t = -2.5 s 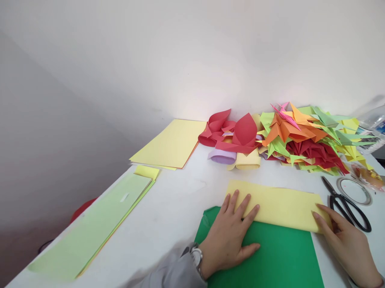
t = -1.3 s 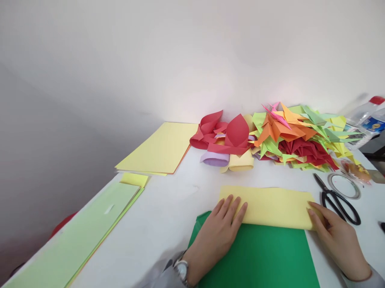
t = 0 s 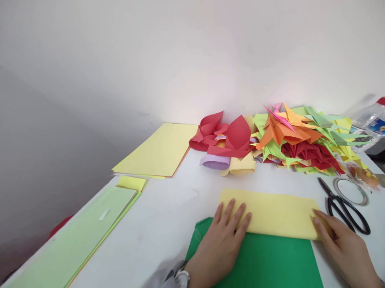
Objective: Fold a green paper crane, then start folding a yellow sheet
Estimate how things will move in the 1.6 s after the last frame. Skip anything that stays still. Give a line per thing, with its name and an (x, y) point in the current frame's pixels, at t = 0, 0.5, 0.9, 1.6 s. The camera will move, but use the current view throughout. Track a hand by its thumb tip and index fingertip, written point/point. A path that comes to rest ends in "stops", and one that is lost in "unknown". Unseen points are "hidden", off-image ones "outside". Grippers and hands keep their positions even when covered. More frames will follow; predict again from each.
left hand: (233, 235)/(251, 216) (236, 234)/(251, 214) (241, 236)/(252, 214) (243, 243)/(253, 218)
right hand: (315, 222)/(312, 214) (315, 223)/(313, 214) (322, 222)/(321, 211) (324, 223)/(320, 212)

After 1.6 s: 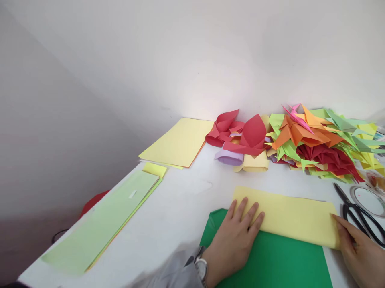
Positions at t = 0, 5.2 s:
left hand: (253, 236)/(264, 214) (259, 251)/(264, 224)

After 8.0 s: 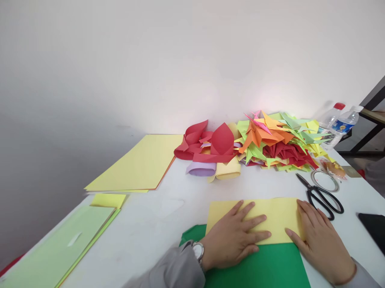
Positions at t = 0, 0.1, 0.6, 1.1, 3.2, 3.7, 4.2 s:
folded yellow paper sheet: (254, 222) (255, 221) (259, 223) (260, 224) (257, 212) (256, 214) (250, 216)
right hand: (288, 229)/(294, 207) (288, 230)/(295, 207) (293, 227)/(295, 206) (294, 228)/(295, 208) (283, 228)/(288, 205) (283, 229)/(289, 207) (276, 266)/(275, 208)

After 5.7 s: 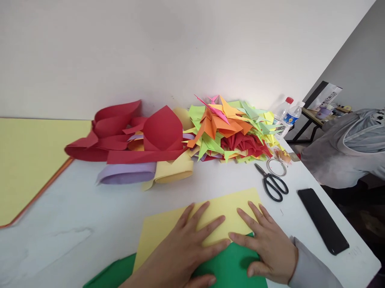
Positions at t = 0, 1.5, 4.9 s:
folded yellow paper sheet: (203, 225) (204, 211) (204, 211)
left hand: (212, 283)/(232, 244) (215, 268)/(229, 222) (142, 280)/(154, 258)
right hand: (244, 286)/(230, 234) (230, 242)/(222, 225) unknown

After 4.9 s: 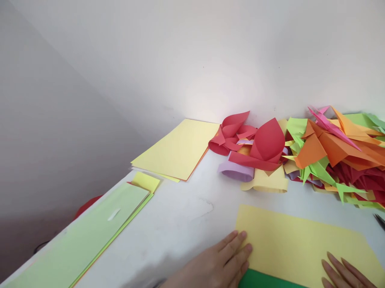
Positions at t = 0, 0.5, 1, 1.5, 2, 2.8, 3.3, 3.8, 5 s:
folded yellow paper sheet: (301, 248) (304, 250) (303, 253) (310, 264) (323, 263) outside outside outside outside

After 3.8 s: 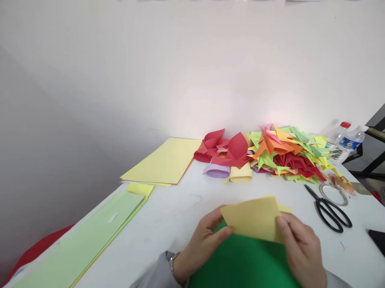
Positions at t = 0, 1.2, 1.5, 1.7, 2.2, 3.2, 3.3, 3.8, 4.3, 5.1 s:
folded yellow paper sheet: (256, 218) (252, 247) (252, 251) (258, 255) (267, 243) (252, 256) stops
left hand: (230, 229)/(239, 212) (234, 213)/(231, 229) (237, 219)/(230, 237) (242, 228)/(237, 250) (235, 242)/outside (240, 214)/(239, 229) (240, 214)/(239, 229) (241, 215)/(240, 229) (241, 215)/(238, 230) (242, 211)/(239, 225)
right hand: (278, 218)/(267, 219) (257, 214)/(255, 223) (258, 213)/(257, 224) (259, 213)/(256, 221) (268, 198)/(268, 205) (261, 208)/(261, 221) (262, 208)/(260, 221) (260, 210)/(260, 220) stops

